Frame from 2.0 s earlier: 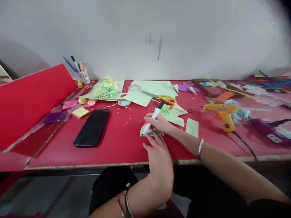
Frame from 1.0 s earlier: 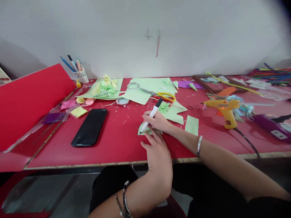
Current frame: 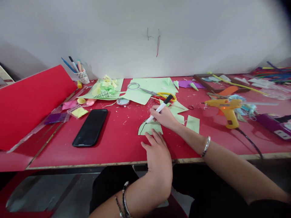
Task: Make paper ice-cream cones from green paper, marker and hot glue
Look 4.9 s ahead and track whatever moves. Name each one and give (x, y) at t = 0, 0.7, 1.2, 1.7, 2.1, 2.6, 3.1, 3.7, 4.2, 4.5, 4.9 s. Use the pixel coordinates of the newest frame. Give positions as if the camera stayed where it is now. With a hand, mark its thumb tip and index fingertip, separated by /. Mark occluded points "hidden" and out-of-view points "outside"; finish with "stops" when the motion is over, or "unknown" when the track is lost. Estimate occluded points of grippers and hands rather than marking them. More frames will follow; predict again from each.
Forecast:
white marker with black cap: (159, 109) (165, 104) (168, 102) (173, 100) (156, 115) (155, 116) (157, 112) (156, 116) (159, 111) (162, 107) (165, 105)
left hand: (160, 154)/(159, 133) (159, 155)/(159, 133) (159, 154)/(160, 133) (160, 153)/(159, 133) (161, 149)/(161, 134) (175, 167)/(161, 133) (178, 163)/(160, 132) (180, 162)/(160, 132) stops
right hand: (151, 110)/(155, 117) (158, 106)/(162, 112) (161, 104)/(165, 111) (163, 102)/(166, 109) (145, 118)/(150, 124) (145, 119)/(150, 124) (148, 116)/(152, 121) (145, 119)/(149, 124) (151, 114)/(155, 119) (154, 112)/(158, 117) (157, 109)/(162, 114)

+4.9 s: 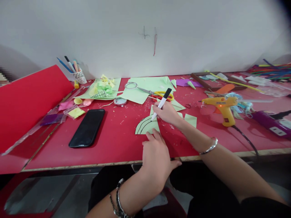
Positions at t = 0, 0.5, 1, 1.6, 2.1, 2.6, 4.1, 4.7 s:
white marker with black cap: (161, 104) (163, 102) (164, 102) (158, 110) (154, 114) (156, 110) (154, 113) (157, 111)
left hand: (178, 162)/(158, 133) (178, 161)/(158, 133) (178, 161)/(158, 133) (178, 162)/(160, 136) (185, 162)/(159, 133) (183, 160)/(159, 134) (183, 163)/(161, 135) (183, 163)/(161, 135)
right hand: (154, 108)/(159, 113) (158, 107)/(161, 112) (158, 106)/(162, 111) (149, 112)/(153, 119) (144, 118)/(148, 124) (148, 115)/(152, 121) (147, 118)/(152, 123) (149, 115)/(153, 121)

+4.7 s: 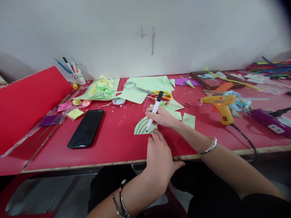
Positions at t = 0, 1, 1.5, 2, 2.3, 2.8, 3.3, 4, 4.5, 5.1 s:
white marker with black cap: (155, 110) (156, 106) (158, 107) (154, 112) (154, 112) (155, 108) (156, 107) (157, 110) (154, 115) (153, 116)
left hand: (182, 162)/(159, 134) (180, 160)/(159, 139) (185, 161)/(160, 137) (183, 159)/(162, 135) (183, 158)/(162, 136) (183, 159)/(162, 135) (183, 158)/(162, 135) (183, 159)/(163, 136) (183, 159)/(163, 137) (184, 159)/(162, 141)
right hand: (147, 114)/(151, 120) (152, 111)/(158, 115) (152, 111)/(158, 116) (147, 117)/(152, 122) (148, 117)/(153, 122) (151, 113)/(157, 116) (152, 112)/(159, 116) (144, 112)/(143, 117) (143, 117)/(141, 123) (143, 118)/(141, 124)

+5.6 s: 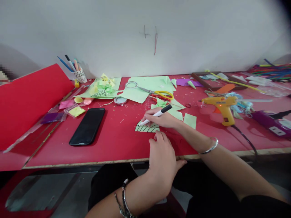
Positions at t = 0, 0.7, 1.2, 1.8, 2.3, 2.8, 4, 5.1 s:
white marker with black cap: (156, 115) (156, 114) (157, 111) (157, 111) (157, 112) (157, 112) (159, 108) (161, 105)
right hand: (145, 117)/(144, 123) (147, 116)/(146, 125) (146, 111)/(146, 119) (147, 112)/(146, 118) (147, 113)/(149, 120) (149, 114)/(150, 123) (151, 110)/(152, 117) (153, 104)/(153, 111)

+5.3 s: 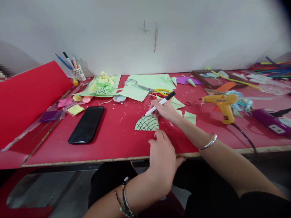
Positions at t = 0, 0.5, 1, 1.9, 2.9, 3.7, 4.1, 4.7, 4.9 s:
white marker with black cap: (160, 104) (160, 104) (161, 104) (161, 105) (164, 100) (163, 102) (162, 105) (165, 99) (165, 100)
left hand: (182, 156)/(163, 138) (182, 156)/(163, 137) (182, 157)/(164, 138) (141, 126)/(144, 121) (143, 127)/(145, 123) stops
right hand: (151, 103)/(152, 110) (151, 104)/(153, 112) (153, 105)/(155, 115) (154, 107)/(155, 114) (156, 99)/(155, 108) (156, 101)/(156, 111) (155, 106)/(158, 115) (157, 96)/(156, 106) (157, 96)/(156, 106)

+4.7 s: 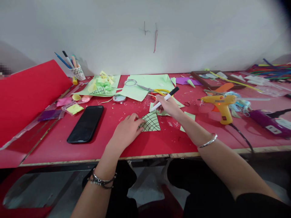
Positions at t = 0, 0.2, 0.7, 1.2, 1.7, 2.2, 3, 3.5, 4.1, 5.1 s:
white marker with black cap: (164, 99) (164, 100) (165, 100) (167, 97) (166, 98) (166, 98) (184, 109) (180, 123) (184, 106) (184, 106)
fan-shaped green paper piece: (150, 122) (150, 122) (150, 122) (150, 122) (149, 122) (150, 122) (147, 126) (147, 125) (156, 112) (156, 116)
left hand: (143, 127)/(144, 122) (143, 127)/(145, 122) (143, 127)/(144, 122) (142, 127)/(145, 122) (142, 127)/(144, 122) (142, 127)/(145, 122) (144, 129)/(138, 122) (143, 129)/(142, 121) (157, 118)/(152, 109) (149, 120)/(151, 118)
right hand: (156, 96)/(155, 106) (156, 96)/(155, 106) (157, 98)/(158, 109) (160, 94)/(158, 105) (159, 93)/(157, 105) (159, 96)/(159, 108) (176, 106)/(168, 103) (180, 112)/(172, 109) (164, 122)/(169, 126) (171, 119)/(167, 108)

